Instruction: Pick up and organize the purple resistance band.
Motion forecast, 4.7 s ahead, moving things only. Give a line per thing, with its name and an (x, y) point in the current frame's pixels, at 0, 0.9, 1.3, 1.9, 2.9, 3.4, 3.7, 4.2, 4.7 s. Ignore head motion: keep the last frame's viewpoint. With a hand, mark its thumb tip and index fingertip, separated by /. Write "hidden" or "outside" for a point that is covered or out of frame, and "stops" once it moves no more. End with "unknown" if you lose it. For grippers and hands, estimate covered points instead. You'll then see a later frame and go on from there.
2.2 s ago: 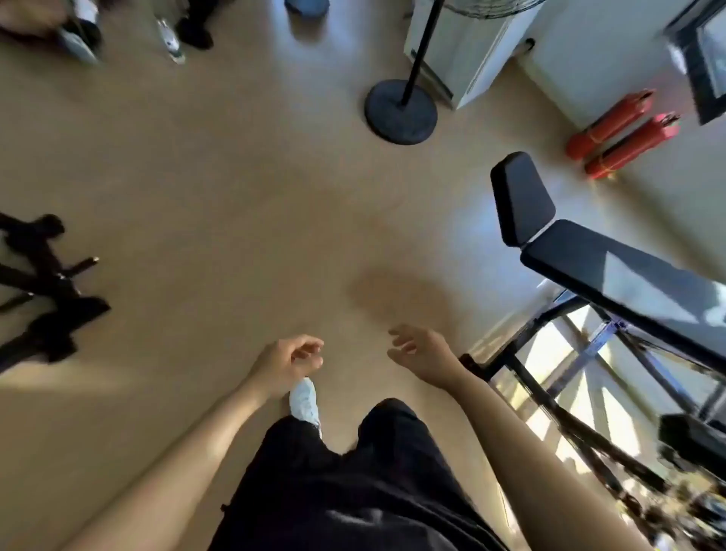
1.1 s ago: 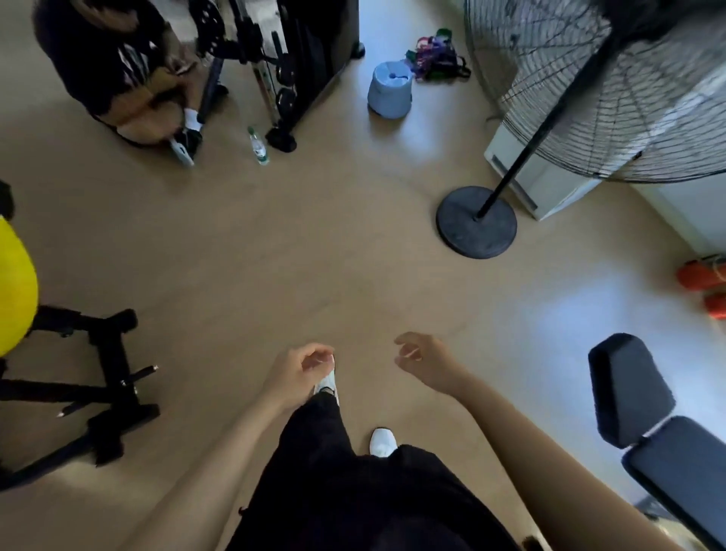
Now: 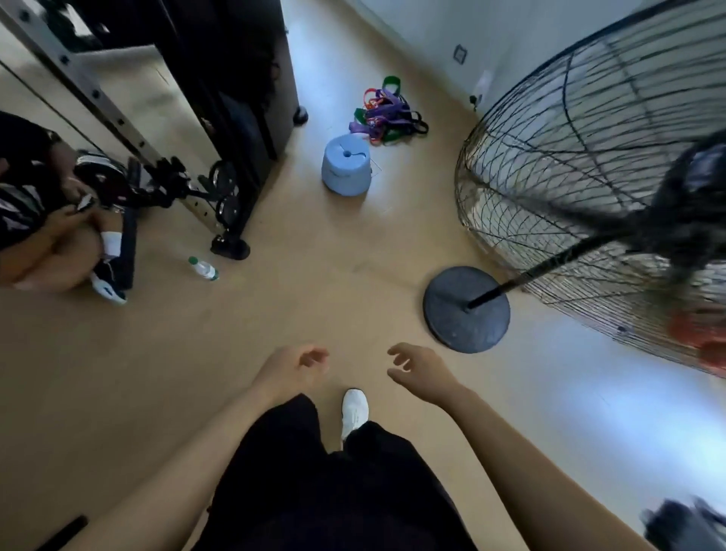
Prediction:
purple resistance band: (387, 114) (387, 114) (387, 114) (387, 114) (387, 116) (391, 118) (390, 95) (393, 52) (404, 43)
left hand: (325, 369)/(329, 359) (319, 108)/(322, 98) (319, 46)/(324, 41) outside (392, 83)/(391, 87) (387, 103)/(389, 101) (390, 77)/(389, 76) outside outside
right hand: (391, 372)/(389, 356) (356, 144)/(361, 142) (370, 68)/(374, 72) outside/(384, 5) (402, 97)/(405, 96) (396, 103)/(402, 101) (397, 64)/(402, 62) (413, 10)/(416, 8) outside

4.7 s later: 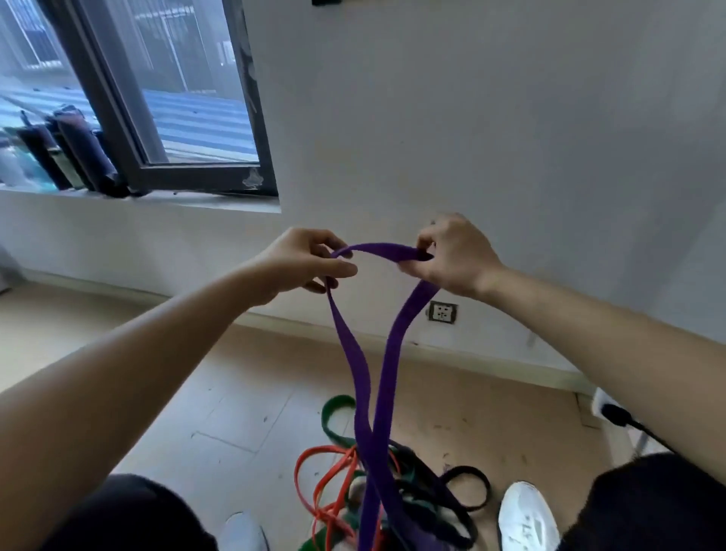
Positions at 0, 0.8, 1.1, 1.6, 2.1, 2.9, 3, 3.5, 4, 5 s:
purple resistance band: (383, 386) (368, 357) (384, 331) (421, 324) (408, 345) (374, 332) (379, 333) (417, 301) (396, 346) (354, 327)
left hand: (354, 270)/(350, 259) (357, 239)/(359, 238) (296, 155)/(305, 167) (296, 333)/(306, 322) (377, 286)/(374, 256) (327, 234)/(329, 227) (314, 230)/(320, 225) (326, 312)/(335, 291) (384, 300)/(376, 280) (318, 227)/(323, 224)
right hand: (395, 265)/(420, 266) (359, 318)/(358, 312) (356, 302)/(357, 282) (402, 274)/(396, 261) (379, 283)/(372, 260) (364, 336)/(364, 325) (368, 329)/(368, 320) (399, 210)/(404, 191) (373, 306)/(367, 266) (348, 309)/(341, 295)

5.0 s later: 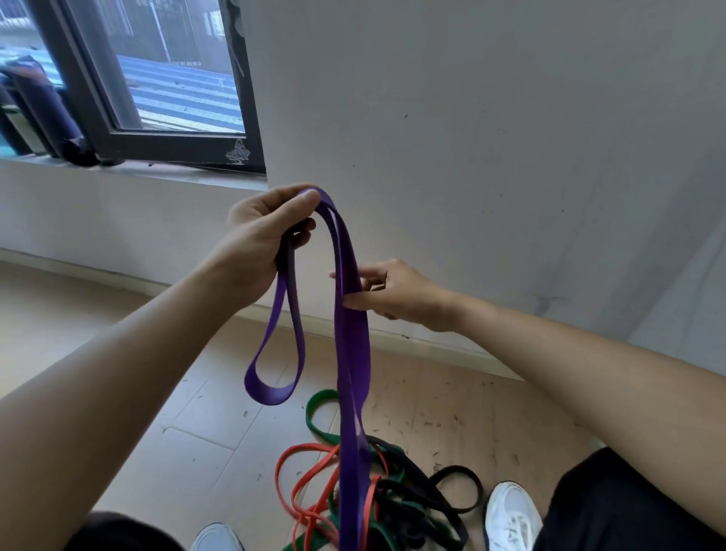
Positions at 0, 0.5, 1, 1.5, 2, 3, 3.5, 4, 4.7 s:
purple resistance band: (349, 318) (371, 324) (340, 262) (377, 334) (376, 263) (363, 262) (366, 345) (363, 265) (320, 297)
left hand: (315, 199)/(320, 197) (322, 204)/(326, 197) (347, 284)/(347, 272) (383, 264)/(377, 254) (320, 215)/(323, 222) (363, 274)/(359, 272) (346, 243)/(345, 245) (366, 276)/(364, 267) (294, 205)/(295, 204)
right hand: (345, 297)/(336, 282) (357, 304)/(353, 290) (392, 222)/(391, 204) (372, 285)/(367, 255) (374, 309)/(385, 305) (376, 279)/(370, 273) (374, 290)/(372, 273) (373, 279)/(368, 261) (397, 347)/(399, 341)

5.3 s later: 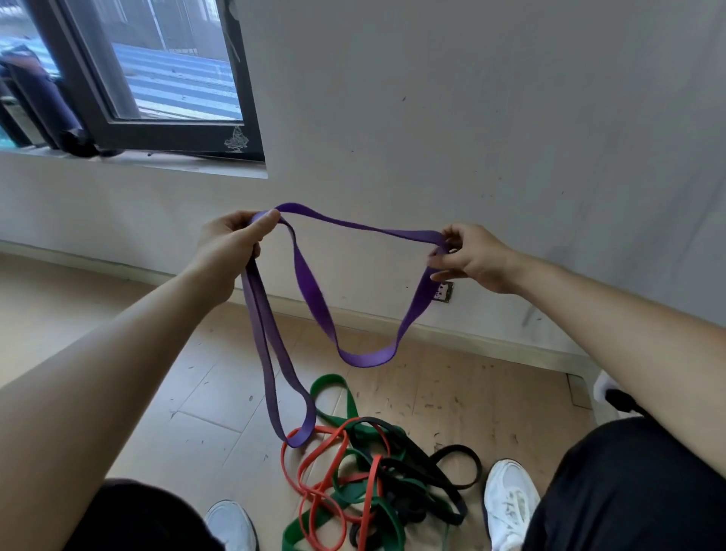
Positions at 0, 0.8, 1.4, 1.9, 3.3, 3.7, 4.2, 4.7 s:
purple resistance band: (306, 284) (345, 259) (342, 290) (333, 347) (379, 321) (388, 319) (389, 302) (392, 258)
left hand: (276, 210)/(277, 219) (277, 217)/(273, 226) (320, 241)/(316, 238) (348, 252)/(347, 252) (369, 254)/(361, 232) (377, 257)/(367, 223) (422, 276)/(405, 230) (387, 290)/(380, 278)
right hand: (432, 265)/(433, 251) (440, 267)/(442, 262) (411, 287)/(404, 267) (351, 282)/(349, 266) (382, 228)/(379, 215) (383, 240)/(378, 224) (411, 188)/(401, 173) (508, 170)/(495, 169)

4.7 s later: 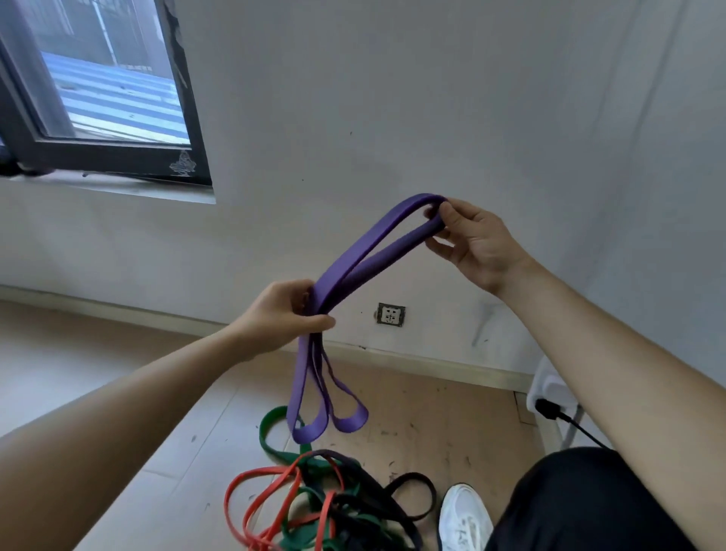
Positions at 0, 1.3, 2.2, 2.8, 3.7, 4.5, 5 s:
purple resistance band: (335, 290) (310, 294) (319, 285) (341, 302) (307, 331) (369, 377) (373, 393)
left hand: (330, 322)/(324, 310) (317, 329)/(317, 310) (321, 294)/(320, 271) (369, 328)/(325, 255) (307, 329)/(318, 316) (366, 380)/(371, 368) (343, 405)/(348, 374)
right hand: (441, 208)/(429, 205) (333, 261)/(328, 254) (331, 296)/(321, 270) (354, 250)/(346, 228) (360, 337)/(348, 301) (389, 392)/(390, 378) (391, 419)/(402, 393)

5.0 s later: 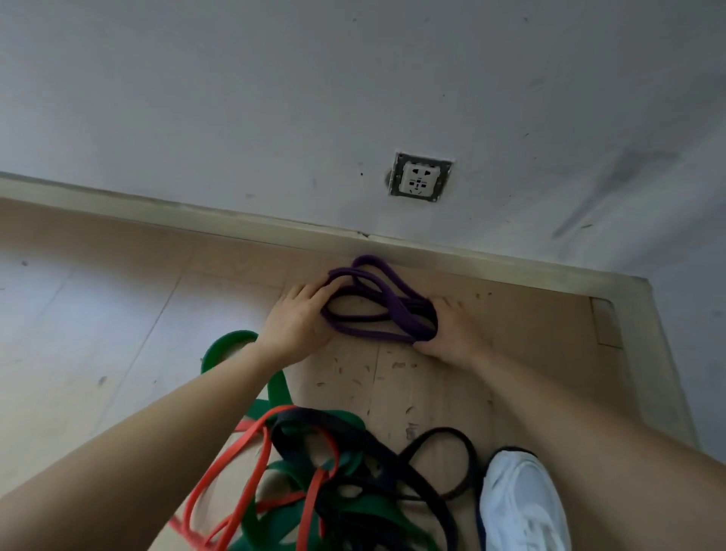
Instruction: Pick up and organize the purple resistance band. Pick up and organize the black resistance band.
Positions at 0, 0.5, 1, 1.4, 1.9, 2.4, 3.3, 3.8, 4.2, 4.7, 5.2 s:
black resistance band: (386, 471) (374, 488) (375, 510) outside hidden hidden hidden hidden hidden hidden hidden
orange-red resistance band: (252, 477) (252, 477) outside outside outside stops
green resistance band: (295, 466) (295, 466) (295, 466) outside outside stops
left hand: (333, 330)/(341, 280) (283, 442)/(289, 413) outside/(265, 500) outside unknown
right hand: (409, 346)/(425, 303) (354, 433)/(358, 401) (386, 501)/(361, 436) outside unknown

